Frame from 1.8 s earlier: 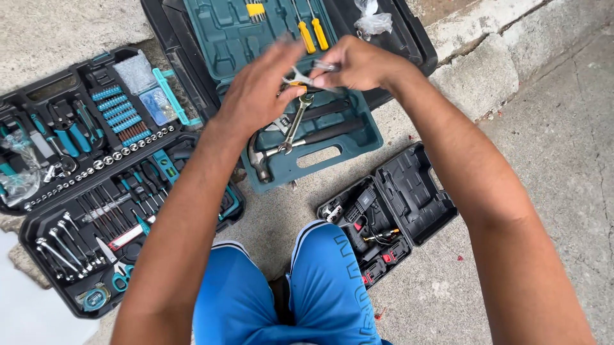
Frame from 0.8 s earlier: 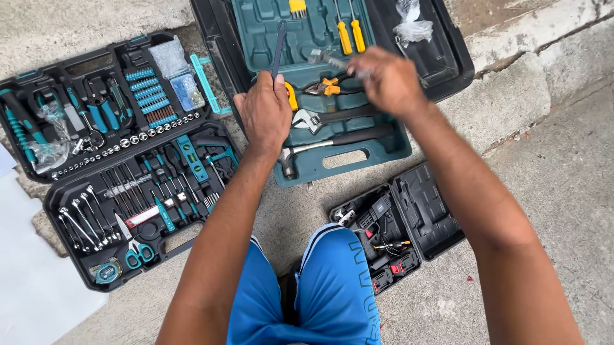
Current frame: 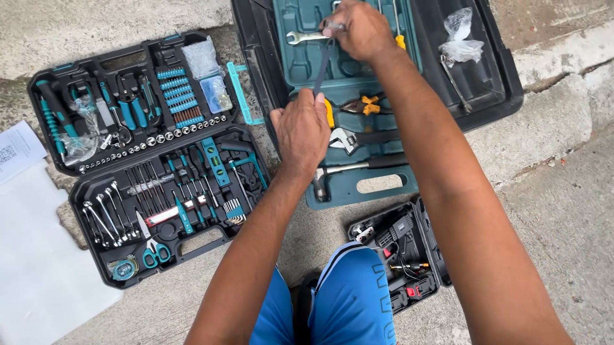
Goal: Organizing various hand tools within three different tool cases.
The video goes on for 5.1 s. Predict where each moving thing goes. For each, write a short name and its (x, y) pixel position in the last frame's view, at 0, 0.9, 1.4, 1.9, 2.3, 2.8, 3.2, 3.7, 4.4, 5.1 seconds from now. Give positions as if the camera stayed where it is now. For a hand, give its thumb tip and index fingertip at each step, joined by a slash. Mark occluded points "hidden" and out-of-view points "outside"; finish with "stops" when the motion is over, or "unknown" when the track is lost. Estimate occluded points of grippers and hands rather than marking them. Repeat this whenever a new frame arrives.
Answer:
dark flat wrench: (321, 71) (324, 72) (326, 72) (342, 64) (333, 53) (325, 40) (329, 45) stops
clear tester screwdriver: (335, 26) (350, 29) (353, 33) (410, 58) (406, 70) (410, 79) (418, 70) (428, 68) (375, 55) hidden
left hand: (322, 94)/(315, 104) (324, 95)/(317, 105) (325, 94)/(317, 104) (331, 82)/(324, 81) (319, 54)/(319, 39) (295, 40)/(292, 27) (337, 67)/(326, 31) (333, 66)/(317, 37) (329, 67)/(316, 37) (329, 69)/(317, 36)
right hand: (330, 31)/(325, 29) (339, 44)/(353, 34) (339, 41)/(346, 33) (397, 60)/(390, 56) (399, 70)/(390, 67) (415, 76)/(405, 61) (420, 70)/(416, 57) (446, 62)/(443, 58) (372, 74)/(373, 59) (372, 68)/(378, 39)

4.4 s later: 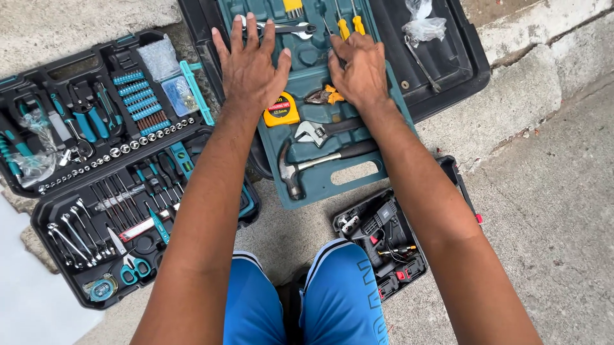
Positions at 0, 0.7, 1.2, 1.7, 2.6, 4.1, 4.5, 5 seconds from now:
crumpled clear plastic bag: (423, 26) (423, 26) (423, 26) (423, 26) (423, 26) (411, 12) (397, 36) (376, 70)
right hand: (332, 55)/(331, 39) (333, 49)/(334, 18) (339, 46)/(336, 26) (332, 43)/(327, 21) (337, 36)/(338, 36) (415, 13)/(423, 7) unknown

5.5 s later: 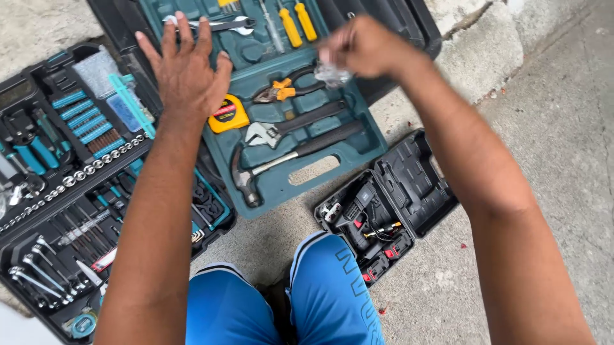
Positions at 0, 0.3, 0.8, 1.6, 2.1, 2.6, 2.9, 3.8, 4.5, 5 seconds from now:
teal tool case: (269, 67) (269, 67) (269, 67) (269, 67) (269, 67) (269, 67) (269, 67) (269, 65) (265, 53) (261, 51)
crumpled clear plastic bag: (332, 71) (332, 71) (337, 52) (339, 62) (340, 68) (339, 71) (330, 66) (331, 71) stops
slim silver combination wrench: (351, 16) (351, 16) (351, 16) (288, 39) (244, 38) stops
left hand: (224, 57)/(203, 20) (239, 58)/(214, 18) (338, 81)/(346, 53) (298, 120)/(278, 88) (271, 187)/(231, 142) (275, 206)/(255, 168) (268, 204)/(250, 167) (228, 187)/(243, 177) (215, 78)/(188, 46) (197, 65)/(173, 45)
right hand: (325, 58)/(322, 46) (357, 76)/(347, 54) (343, 67)/(342, 62) (313, 35)/(309, 36) (335, 36)/(339, 25) (347, 66)/(347, 57) (329, 84)/(330, 76) (342, 95)/(352, 79) (333, 18)/(332, 11) (325, 6)/(316, 0)

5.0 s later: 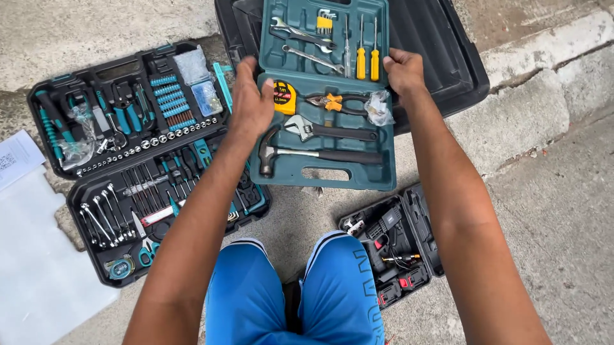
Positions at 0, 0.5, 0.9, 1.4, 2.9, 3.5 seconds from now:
slim silver combination wrench: (313, 58) (304, 50) stops
left hand: (273, 83)/(258, 65) (275, 91)/(258, 70) (260, 53)/(247, 45) (263, 33)/(262, 28) (272, 35)/(271, 7) (270, 39)/(272, 21)
right hand: (385, 56)/(379, 50) (319, 52)/(314, 40) (373, 31)/(378, 24) (398, 39)/(387, 38) (322, 40)/(321, 23) (320, 30)/(323, 27)

